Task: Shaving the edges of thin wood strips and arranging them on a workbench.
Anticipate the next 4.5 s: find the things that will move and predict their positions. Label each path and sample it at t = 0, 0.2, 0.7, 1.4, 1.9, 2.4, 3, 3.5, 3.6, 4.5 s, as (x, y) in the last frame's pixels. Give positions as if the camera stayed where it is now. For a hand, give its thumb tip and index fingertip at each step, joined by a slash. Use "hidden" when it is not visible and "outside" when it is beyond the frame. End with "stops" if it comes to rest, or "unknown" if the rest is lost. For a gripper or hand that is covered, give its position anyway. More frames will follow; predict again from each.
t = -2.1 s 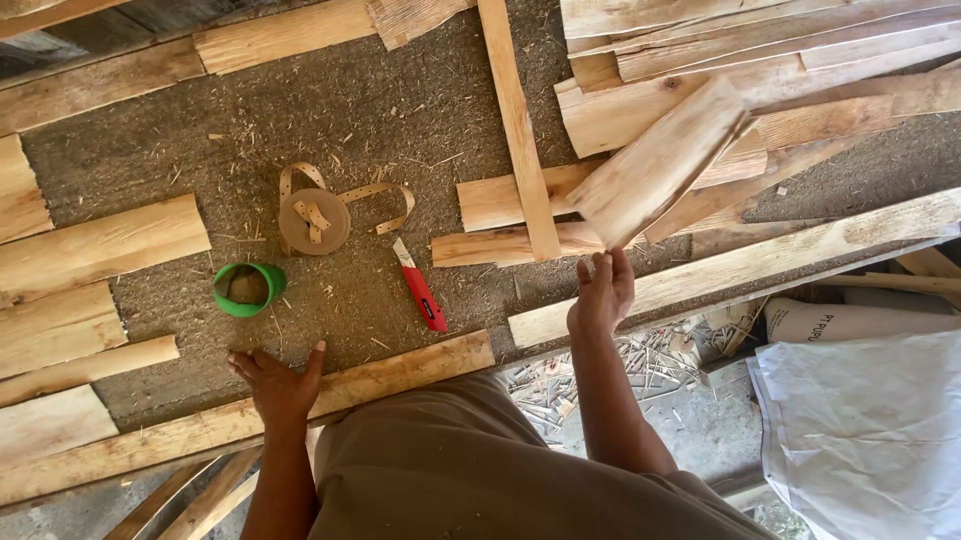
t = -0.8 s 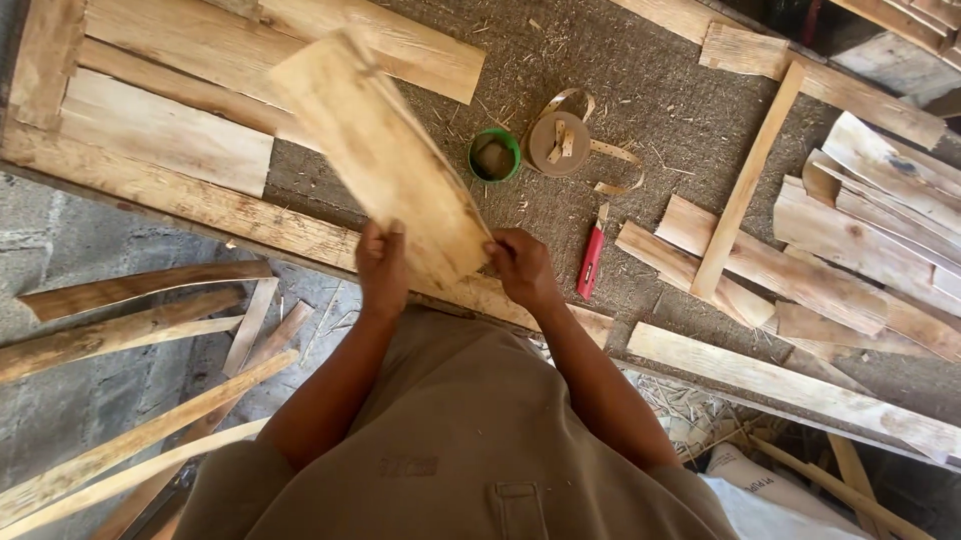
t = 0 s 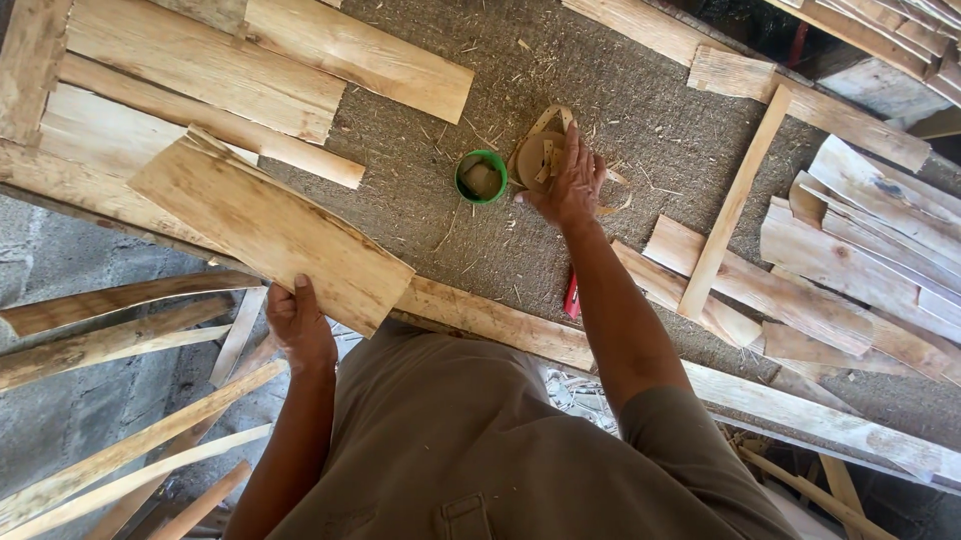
wide thin wood veneer sheet: (273, 233) (283, 230) (279, 241) (292, 213) (360, 213) (367, 216) (387, 215) (410, 222) (412, 215) (480, 222)
roll of brown paper tape: (542, 160) (578, 143) (703, 125) (711, 145) stops
red utility knife: (574, 293) (574, 293) (574, 293) (592, 261) (535, 204) (537, 198) (681, 151) (699, 108) (695, 119) (534, 204)
green plastic cup: (480, 177) (480, 177) (480, 177) (480, 177) (480, 177) (508, 192) (636, 142) (655, 93) (650, 92) (647, 99)
left hand: (298, 276)/(307, 271) (307, 277)/(316, 272) (310, 289)/(314, 284) (326, 266)/(333, 270) (362, 265)/(368, 262) (369, 266)/(375, 257) (388, 262)/(394, 258) (403, 260)/(413, 250) (410, 255)/(419, 247) (449, 268)/(461, 266)
right hand: (517, 210)/(578, 124) (542, 186)/(612, 107) (661, 148)/(761, 106) (577, 261)/(610, 254) (514, 188)/(531, 191) (536, 191)/(542, 194) (666, 151)/(668, 156) (681, 102)/(693, 109) (674, 110)/(686, 114) (522, 177)/(527, 179)

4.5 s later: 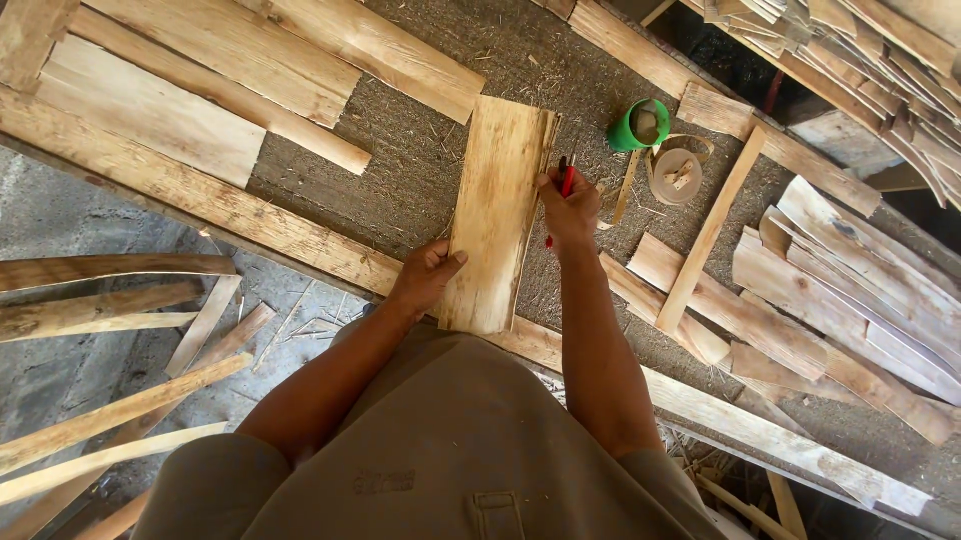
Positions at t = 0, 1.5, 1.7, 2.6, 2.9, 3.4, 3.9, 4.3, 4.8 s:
wide thin wood veneer sheet: (497, 213) (445, 140) (460, 150) (450, 157) (448, 158) (447, 158) (460, 166) (495, 149) (541, 187)
red utility knife: (562, 192) (541, 255) (553, 242) (549, 221) (547, 222) (544, 224) (554, 247) (574, 270) (576, 288)
left hand: (463, 254)/(473, 254) (462, 187)/(454, 175) (439, 189)/(435, 195) (347, 191)/(345, 154) (346, 194)/(349, 151) (349, 194)/(349, 151) (371, 160)/(334, 142) (460, 169)/(464, 165) (511, 234)/(527, 226)
right hand: (540, 176)/(544, 178) (526, 221)/(536, 227) (538, 214)/(549, 220) (532, 199)/(540, 195) (527, 200)/(536, 197) (525, 202)/(534, 200) (539, 222)/(550, 226) (569, 242)/(572, 234) (599, 260)/(573, 252)

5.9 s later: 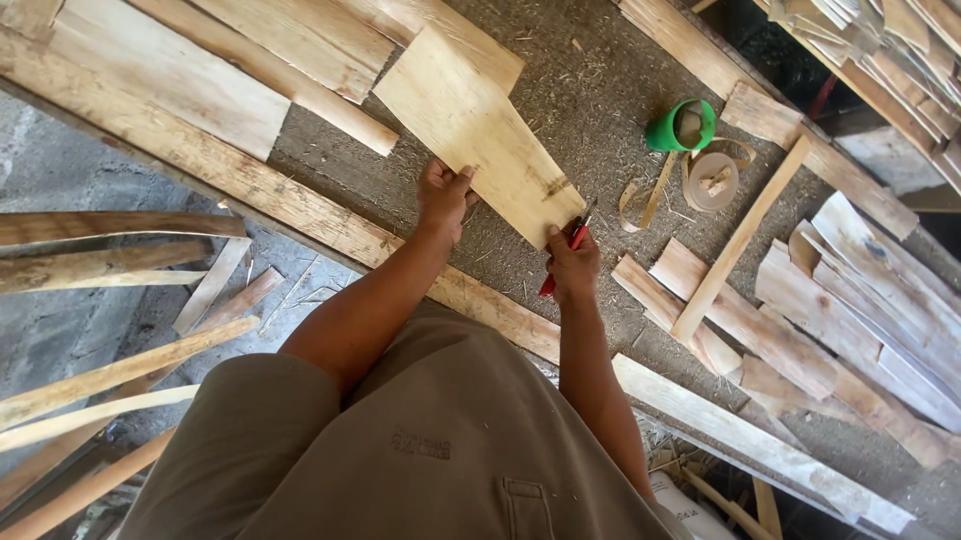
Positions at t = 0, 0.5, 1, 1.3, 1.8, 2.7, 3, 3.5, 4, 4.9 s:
wide thin wood veneer sheet: (478, 138) (472, 131) (468, 134) (463, 136) (462, 136) (460, 137) (456, 134) (451, 132) (441, 138) (433, 139)
red utility knife: (566, 249) (566, 223) (562, 220) (561, 220) (559, 221) (556, 219) (570, 222) (508, 120) (422, 72) (416, 72)
left hand: (471, 168)/(465, 161) (391, 160)/(384, 141) (405, 167)/(388, 136) (406, 162)/(392, 133) (407, 159)/(389, 131) (403, 143)/(401, 99) (405, 129)/(411, 76) (410, 126)/(411, 77) (408, 129)/(409, 82) (400, 146)/(401, 81)
right hand: (550, 228)/(555, 233) (552, 199)/(560, 204) (548, 197)/(554, 200) (544, 198)/(551, 202) (540, 200)/(555, 197) (535, 201)/(545, 206) (554, 198)/(560, 205) (504, 126)/(509, 105) (431, 79)/(431, 72) (433, 76)/(428, 68)

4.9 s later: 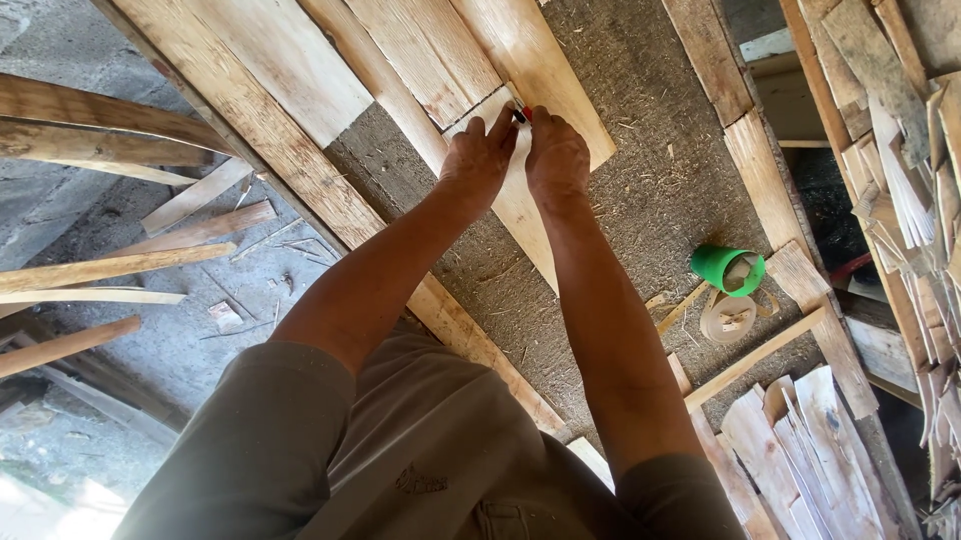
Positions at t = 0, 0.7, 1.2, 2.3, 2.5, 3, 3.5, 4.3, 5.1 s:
wide thin wood veneer sheet: (512, 186) (515, 181) (543, 186) (605, 220) (609, 252) (601, 256) (589, 249) stops
red utility knife: (526, 116) (529, 115) (561, 132) (618, 297) (592, 319) (636, 279) (650, 235) (645, 226) (628, 237)
left hand: (476, 177)/(508, 117) (506, 182)/(491, 166) (526, 235)/(509, 223) (550, 272)/(539, 241) (548, 280)/(561, 247) (561, 319)/(588, 272) (545, 326)/(593, 282) stops
right hand: (541, 128)/(538, 117) (541, 132)/(544, 123) (563, 148)/(573, 142) (602, 284)/(614, 281) (580, 305)/(584, 316) (629, 286)/(654, 273) (648, 247)/(663, 230) (628, 256)/(656, 227) (613, 270)/(641, 236)

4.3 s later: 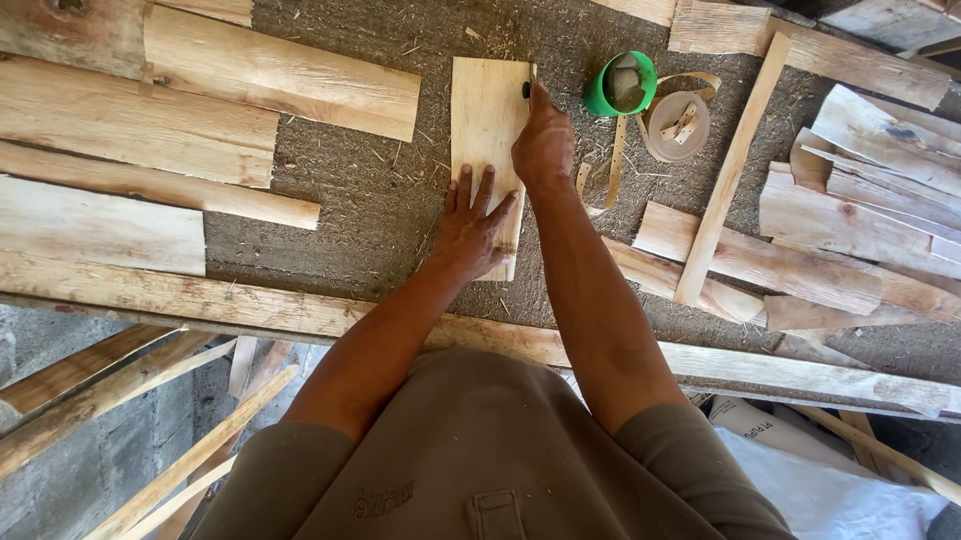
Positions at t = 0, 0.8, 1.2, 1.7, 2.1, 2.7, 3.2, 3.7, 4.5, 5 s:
red utility knife: (532, 98) (527, 120) (526, 133) (527, 150) (524, 170) (524, 197) (525, 216) (522, 236) (543, 179) (618, 213)
thin wood sliver: hidden hidden hidden hidden hidden hidden hidden (528, 172) (597, 182) (690, 215)
right hand: (540, 138)/(545, 87) (539, 161)/(540, 109) (527, 177)/(536, 122) (526, 184)/(533, 139) (534, 203)/(530, 159) (530, 235)/(528, 191) (534, 249)/(526, 209) (532, 259)/(525, 226) (548, 191)/(552, 184) (617, 222)/(627, 222)

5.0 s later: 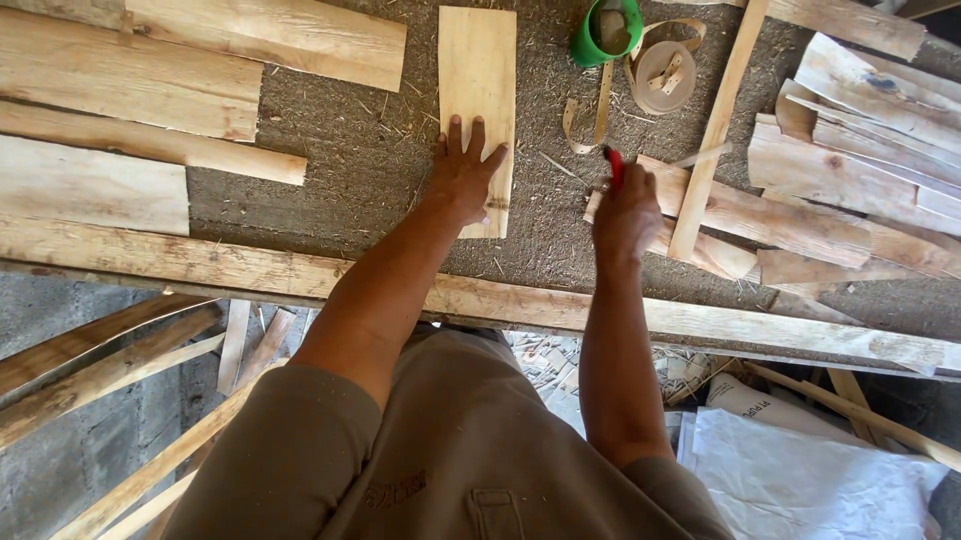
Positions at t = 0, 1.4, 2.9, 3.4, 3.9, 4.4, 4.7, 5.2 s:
red utility knife: (614, 166) (513, 79) (515, 137) (512, 153) (512, 169) (510, 190) (513, 192) (532, 242)
thin wood sliver: (688, 160) (676, 204) stops
left hand: (484, 222)/(505, 142) (477, 196)/(503, 142) (472, 202)/(505, 135) (479, 215)/(501, 132) stops
right hand: (613, 175)/(623, 176) (521, 103)/(522, 65) (529, 158)/(519, 125) (527, 171)/(516, 142) (523, 184)/(517, 158) (522, 206)/(514, 177) (525, 216)/(515, 185) (541, 258)/(532, 229)

